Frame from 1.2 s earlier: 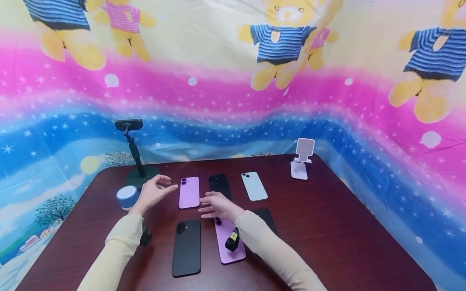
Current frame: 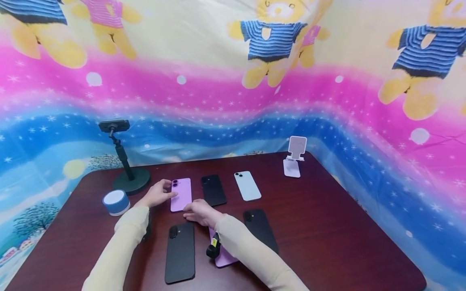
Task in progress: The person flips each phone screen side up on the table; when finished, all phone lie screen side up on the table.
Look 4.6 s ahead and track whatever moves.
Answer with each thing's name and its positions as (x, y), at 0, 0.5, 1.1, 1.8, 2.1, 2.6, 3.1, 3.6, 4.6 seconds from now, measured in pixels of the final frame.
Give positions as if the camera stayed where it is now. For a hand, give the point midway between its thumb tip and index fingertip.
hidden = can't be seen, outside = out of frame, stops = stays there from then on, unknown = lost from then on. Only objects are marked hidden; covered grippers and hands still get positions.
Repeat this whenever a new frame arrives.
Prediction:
left hand: (170, 189) (172, 182) (173, 182) (173, 180) (168, 182) (164, 180) stops
right hand: (183, 207) (185, 206) (185, 207) (182, 207) (182, 207) (179, 208) (178, 206) (178, 205) (172, 209)

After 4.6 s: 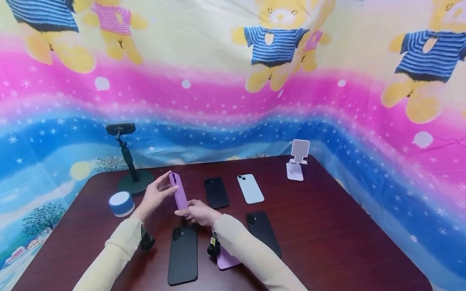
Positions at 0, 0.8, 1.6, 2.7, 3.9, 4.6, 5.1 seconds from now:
pink phone: (179, 192) (179, 193) (183, 195) (181, 200) stops
left hand: (170, 178) (168, 178) (173, 180) (167, 190) (170, 193) stops
right hand: (176, 210) (176, 210) (177, 195) (187, 191) (189, 196) stops

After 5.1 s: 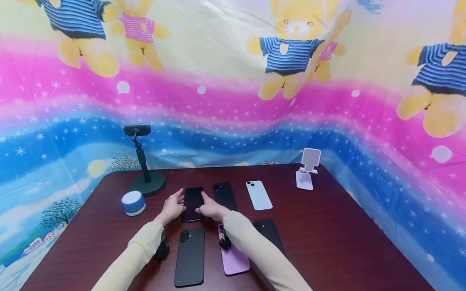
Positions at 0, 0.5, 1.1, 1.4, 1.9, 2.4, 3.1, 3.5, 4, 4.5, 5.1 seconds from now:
left hand: (180, 197) (182, 196) (198, 186) (208, 187) (211, 187) (214, 186) (210, 183) (212, 177) (209, 178) (218, 178) (216, 182)
right hand: (196, 201) (196, 201) (220, 194) (228, 198) (229, 203) (229, 203) (225, 203) (226, 201) (223, 206) stops

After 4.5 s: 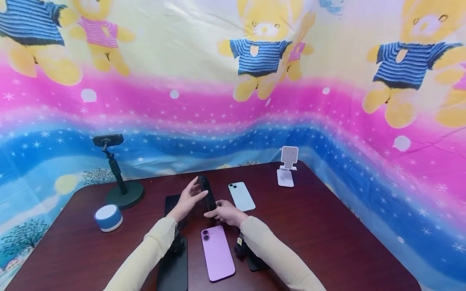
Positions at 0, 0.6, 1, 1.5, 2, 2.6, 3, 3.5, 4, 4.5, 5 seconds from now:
black phone: (208, 195) (206, 198) (205, 200) (207, 200) (208, 201) (208, 199) (209, 200) (207, 202) (207, 206) stops
left hand: (199, 183) (196, 186) (196, 187) (199, 186) (196, 183) (192, 193) (190, 195) (190, 197) (193, 200) stops
right hand: (204, 210) (204, 211) (204, 209) (203, 196) (203, 193) (212, 190) (214, 192) (212, 198) (213, 203) stops

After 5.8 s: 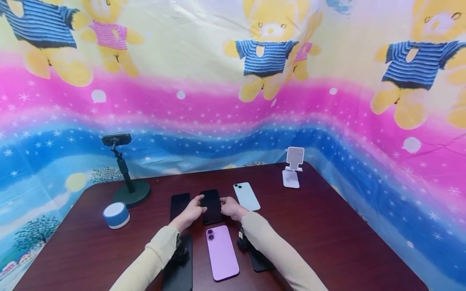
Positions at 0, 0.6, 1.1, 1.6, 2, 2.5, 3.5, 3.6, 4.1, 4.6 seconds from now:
left hand: (202, 201) (208, 195) (224, 194) (228, 194) (226, 189) (226, 187) (230, 186) (230, 186) (231, 185) (227, 181)
right hand: (217, 204) (228, 198) (253, 201) (251, 203) (251, 204) (251, 203) (254, 205) (253, 205) (248, 209) (246, 208)

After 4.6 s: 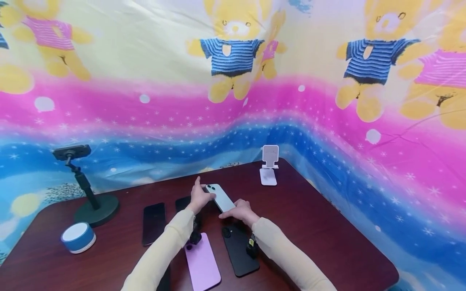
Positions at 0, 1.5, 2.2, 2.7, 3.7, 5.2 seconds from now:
left hand: (203, 185) (208, 181) (209, 180) (204, 189) (205, 194) (209, 205)
right hand: (224, 211) (220, 204) (216, 194) (224, 187) (224, 194) (218, 206)

